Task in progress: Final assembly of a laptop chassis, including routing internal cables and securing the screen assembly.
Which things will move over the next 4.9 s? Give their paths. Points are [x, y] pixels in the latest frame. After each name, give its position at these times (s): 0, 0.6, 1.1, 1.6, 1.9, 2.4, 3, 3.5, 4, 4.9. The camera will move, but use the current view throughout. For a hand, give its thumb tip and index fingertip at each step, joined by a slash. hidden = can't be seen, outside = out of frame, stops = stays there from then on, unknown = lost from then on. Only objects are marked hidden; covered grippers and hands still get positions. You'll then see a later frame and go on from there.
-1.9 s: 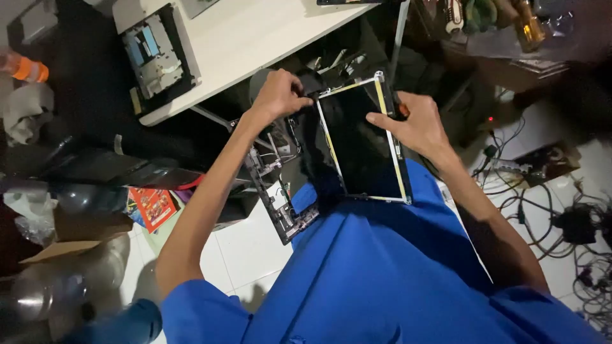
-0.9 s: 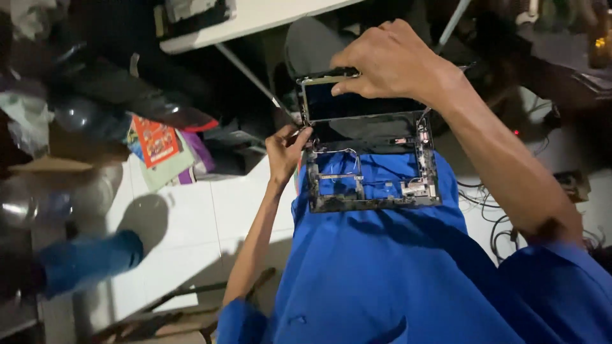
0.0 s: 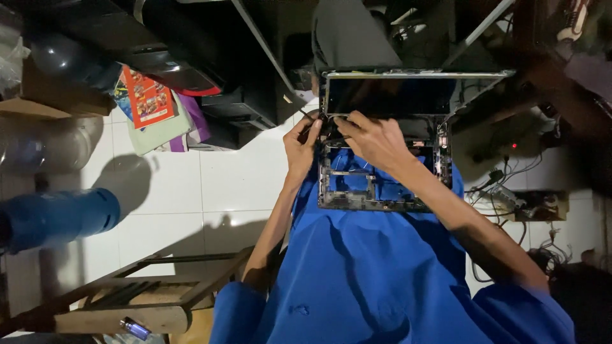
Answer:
open laptop chassis with screen: [386, 134] [389, 134] [390, 133] [393, 128] [395, 119] [390, 114] [389, 115] [392, 116] [388, 122] [389, 120]
left hand: [320, 120]/[323, 120] [333, 122]/[326, 119] [338, 117]/[328, 118] [334, 118]/[329, 124] [343, 116]/[337, 124] [337, 119]/[332, 122] [334, 122]/[327, 127] [338, 121]/[328, 126] [340, 120]/[329, 123] [322, 117]/[321, 107]
right hand: [348, 131]/[340, 127] [351, 142]/[343, 126] [363, 146]/[362, 129] [373, 149]/[379, 125] [379, 143]/[380, 120] [374, 143]/[374, 118] [367, 142]/[348, 122] [365, 145]/[344, 120] [365, 144]/[346, 120] [361, 136]/[344, 117]

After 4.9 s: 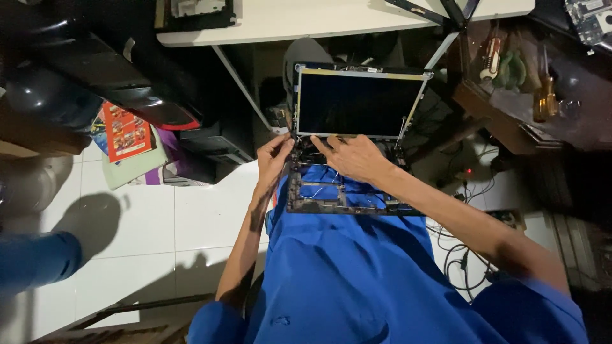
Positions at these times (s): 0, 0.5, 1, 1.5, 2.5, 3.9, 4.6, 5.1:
right hand: [329, 155]/[313, 139] [325, 150]/[301, 134] [319, 149]/[301, 135] [308, 150]/[302, 139] [305, 139]/[320, 150] [305, 140]/[313, 144] [308, 141]/[317, 146] [303, 141]/[310, 140]

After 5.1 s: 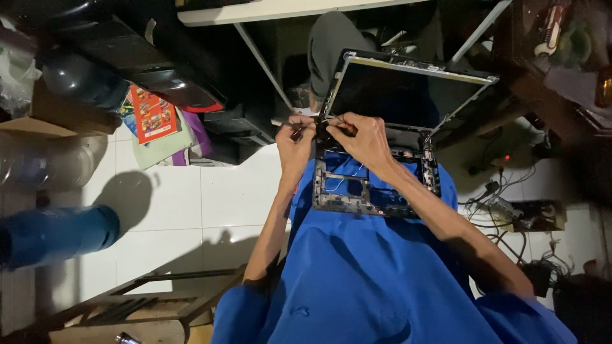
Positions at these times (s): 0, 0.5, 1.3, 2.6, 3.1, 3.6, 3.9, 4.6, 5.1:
open laptop chassis with screen: [382, 132] [384, 130] [386, 129] [390, 118] [388, 123] [387, 127] [386, 129] [389, 136] [390, 138]
small orange-handled screwdriver: [348, 127] [350, 125] hidden hidden [372, 150] [363, 137] [355, 138] [352, 134] [346, 143]
left hand: [312, 122]/[311, 118] [326, 121]/[323, 118] [317, 119]/[317, 123] [324, 122]/[325, 106] [322, 121]/[323, 112] [324, 124]/[323, 113] [324, 124]/[323, 114] [326, 125]/[327, 115] [326, 126]/[327, 116]
right hand: [329, 129]/[336, 129] [331, 130]/[339, 130] [338, 117]/[336, 117] [378, 150]/[373, 144] [363, 154]/[358, 149] [351, 139]/[350, 140] [345, 140]/[343, 134] [341, 134]/[345, 138] [332, 146]/[335, 141]

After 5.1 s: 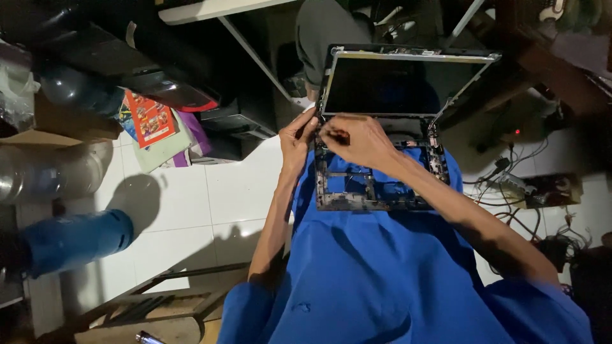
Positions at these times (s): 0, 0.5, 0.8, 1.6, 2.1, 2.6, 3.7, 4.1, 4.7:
left hand: [317, 118]/[318, 108] [316, 120]/[317, 110] [317, 118]/[318, 108] [317, 118]/[318, 109] [318, 119]/[317, 109] [316, 117]/[317, 108] [315, 119]/[317, 114] [320, 127]/[322, 124] [319, 126]/[323, 122]
right hand: [324, 139]/[327, 134] [327, 144]/[331, 139] [327, 145]/[330, 136] [326, 146]/[328, 135] [334, 142]/[335, 128] [330, 130]/[334, 122] [333, 132]/[331, 123] [332, 130]/[331, 123] [326, 122]/[328, 119]

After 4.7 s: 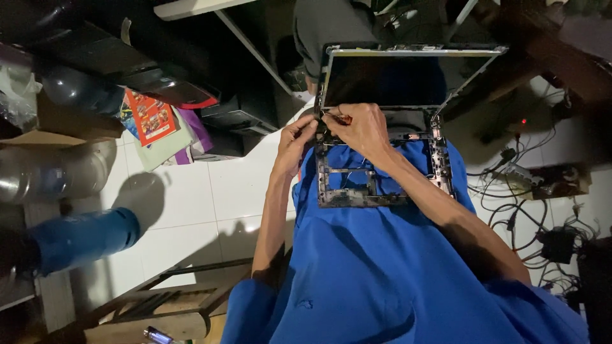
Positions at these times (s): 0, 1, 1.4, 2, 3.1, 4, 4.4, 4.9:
small orange-handled screwdriver: [342, 118] [341, 121] [341, 121] [342, 122] [339, 120] [373, 117] [371, 119] hidden
right hand: [325, 117]/[327, 114] [326, 128]/[329, 122] [329, 130]/[332, 126] [327, 124]/[325, 121] [321, 123]/[326, 122] [339, 132]/[322, 125] [337, 136]/[326, 128] [336, 136]/[327, 125]

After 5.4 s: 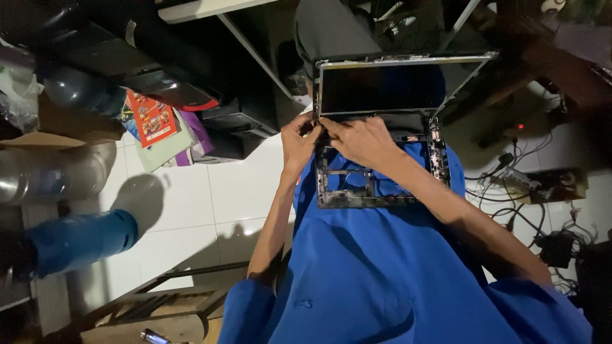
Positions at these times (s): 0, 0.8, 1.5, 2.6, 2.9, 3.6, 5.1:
right hand: [335, 141]/[324, 122] [345, 128]/[345, 125] [345, 125]/[343, 128] [344, 117]/[342, 120] [347, 124]/[341, 121] [350, 126]/[344, 123] [347, 131]/[346, 130]

